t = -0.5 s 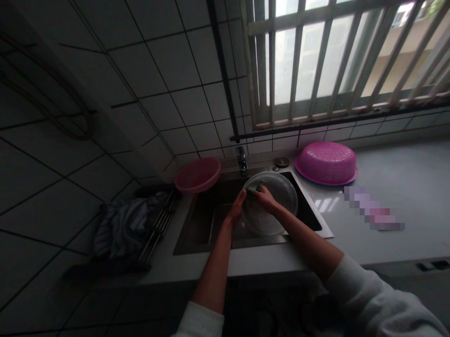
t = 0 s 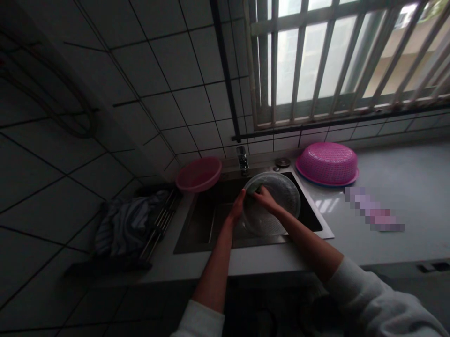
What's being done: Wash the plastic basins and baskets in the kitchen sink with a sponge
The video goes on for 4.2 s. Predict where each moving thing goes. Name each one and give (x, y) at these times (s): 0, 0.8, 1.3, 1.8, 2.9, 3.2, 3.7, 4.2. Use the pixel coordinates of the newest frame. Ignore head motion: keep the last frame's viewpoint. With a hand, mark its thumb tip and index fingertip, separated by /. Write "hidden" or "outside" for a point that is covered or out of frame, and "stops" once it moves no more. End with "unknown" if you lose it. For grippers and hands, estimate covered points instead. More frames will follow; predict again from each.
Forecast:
green sponge: (253, 191) (247, 201) (250, 194) (253, 191) (250, 201) (258, 190) (262, 184) (250, 193)
right hand: (250, 194)/(250, 190) (247, 205)/(246, 202) (248, 196)/(249, 196) (250, 193)/(250, 193) (250, 205)/(248, 203) (255, 194)/(253, 192) (256, 187)/(255, 187) (248, 195)/(248, 195)

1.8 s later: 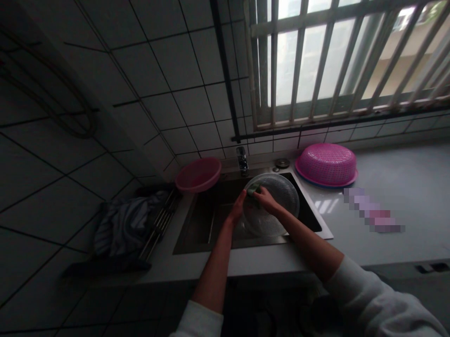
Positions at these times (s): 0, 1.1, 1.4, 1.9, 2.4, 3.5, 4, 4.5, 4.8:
green sponge: (253, 191) (250, 201) (258, 190) (261, 185) (250, 193) (257, 187) (250, 196) (248, 198) (255, 191)
right hand: (250, 193)/(250, 193) (249, 205)/(248, 203) (254, 194)/(253, 192) (255, 187)/(255, 188) (248, 196)/(247, 195) (254, 188)/(254, 189) (250, 198)/(250, 197) (248, 201)/(248, 201) (253, 192)/(252, 192)

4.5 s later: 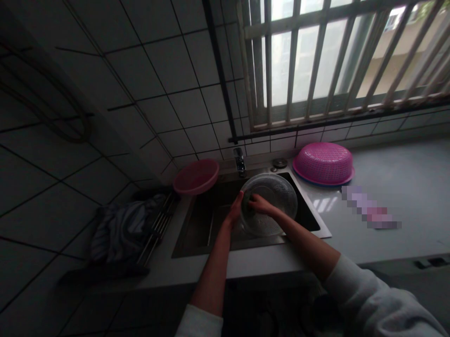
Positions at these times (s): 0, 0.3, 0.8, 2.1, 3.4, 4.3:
green sponge: (247, 199) (253, 192) (256, 188) (254, 190) (245, 201) (254, 191)
right hand: (247, 202)/(247, 202) (251, 193)/(251, 193) (251, 187)/(251, 190) (252, 186)/(252, 187) (244, 204)/(245, 204) (250, 193)/(250, 194)

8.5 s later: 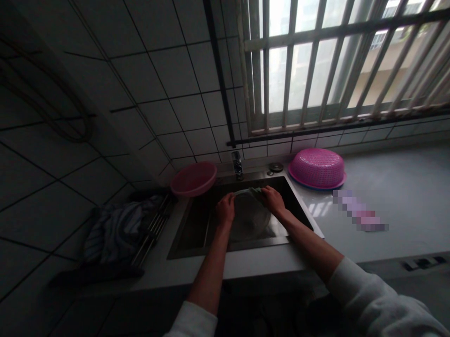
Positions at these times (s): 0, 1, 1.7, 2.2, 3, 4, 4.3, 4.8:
green sponge: (259, 192) (250, 192) (248, 192) (245, 192) (261, 188) (244, 193) (254, 190) (252, 190)
left hand: (236, 197)/(238, 193) (238, 198)/(241, 194) (235, 198)/(238, 194) (236, 199)/(239, 195) (226, 199)/(228, 194) (236, 198)/(239, 195) stops
right hand: (259, 196)/(258, 195) (255, 197)/(249, 194) (255, 197)/(247, 192) (254, 197)/(246, 192) (264, 193)/(259, 189) (254, 197)/(247, 192) (260, 196)/(252, 190) (260, 197)/(251, 191)

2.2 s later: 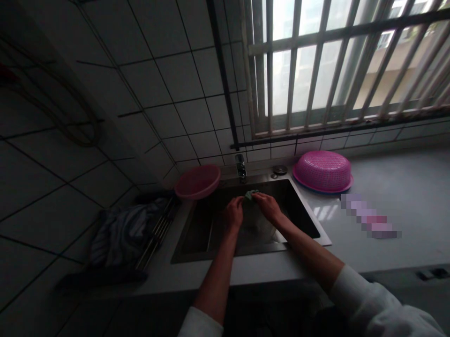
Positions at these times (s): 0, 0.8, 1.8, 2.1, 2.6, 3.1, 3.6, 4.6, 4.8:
green sponge: (250, 195) (265, 191) (249, 196) (258, 192) (256, 193) (258, 192) (261, 192) (262, 193) (250, 197)
left hand: (240, 202)/(243, 197) (231, 202)/(232, 197) (241, 201)/(244, 198) (237, 200)/(239, 197) (240, 201)/(242, 197) (238, 201)/(239, 197) (235, 200)/(236, 197) (231, 200)/(232, 197) (241, 203)/(245, 199)
right hand: (258, 200)/(251, 195) (269, 196)/(264, 191) (259, 200)/(251, 195) (265, 199)/(257, 192) (264, 200)/(255, 193) (264, 199)/(255, 193) (266, 198)/(258, 192) (267, 197)/(260, 191) (258, 203)/(249, 198)

